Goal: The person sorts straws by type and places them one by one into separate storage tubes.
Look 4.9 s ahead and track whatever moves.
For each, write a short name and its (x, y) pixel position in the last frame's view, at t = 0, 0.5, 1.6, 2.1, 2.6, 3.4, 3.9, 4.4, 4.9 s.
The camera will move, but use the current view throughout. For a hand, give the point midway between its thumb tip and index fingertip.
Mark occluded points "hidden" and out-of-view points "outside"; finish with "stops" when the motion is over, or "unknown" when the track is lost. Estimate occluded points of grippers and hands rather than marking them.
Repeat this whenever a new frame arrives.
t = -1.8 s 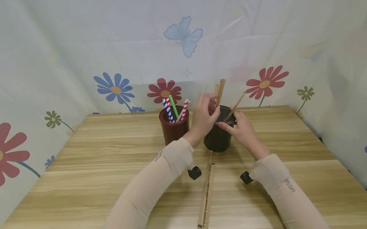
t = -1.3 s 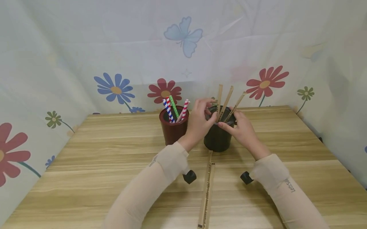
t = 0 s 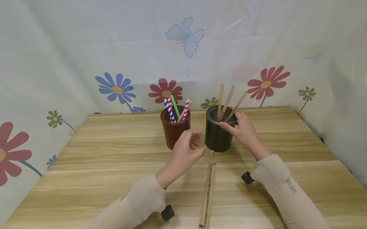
brown paper-wrapped straw: (206, 189) (206, 189) (206, 189) (206, 189) (202, 187) (200, 179) (201, 171) (203, 162) (204, 146)
left hand: (200, 141) (202, 156) (207, 165) (206, 167) (203, 165) (203, 161) (202, 152) (201, 145) (202, 132)

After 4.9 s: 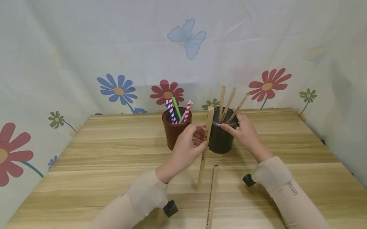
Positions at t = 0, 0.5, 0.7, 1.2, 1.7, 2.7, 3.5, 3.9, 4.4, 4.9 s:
brown paper-wrapped straw: (205, 148) (207, 116) (207, 105) (212, 86) (218, 84) (222, 104) (227, 104) stops
left hand: (203, 134) (202, 105) (203, 96) (209, 77) (214, 75) (216, 106) (215, 115) (213, 139) (210, 176) (209, 183)

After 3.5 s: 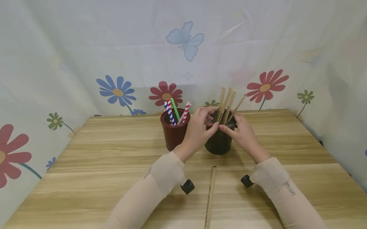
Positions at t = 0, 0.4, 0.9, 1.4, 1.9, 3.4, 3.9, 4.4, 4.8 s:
brown paper-wrapped straw: (210, 200) (210, 200) (210, 200) (211, 201) (208, 201) (202, 181) (201, 162) (201, 141) (200, 118)
left hand: (213, 116) (211, 140) (209, 177) (208, 183) (207, 184) (203, 161) (197, 144) (195, 127) (194, 108)

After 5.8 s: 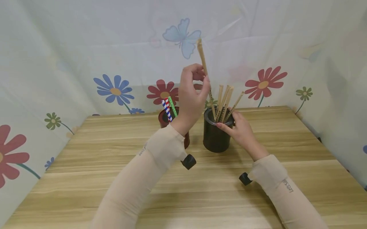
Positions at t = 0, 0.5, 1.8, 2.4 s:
brown paper-wrapped straw: (208, 81) (214, 91) (219, 103) (219, 103)
left hand: (201, 74) (209, 86) (212, 110) (210, 113)

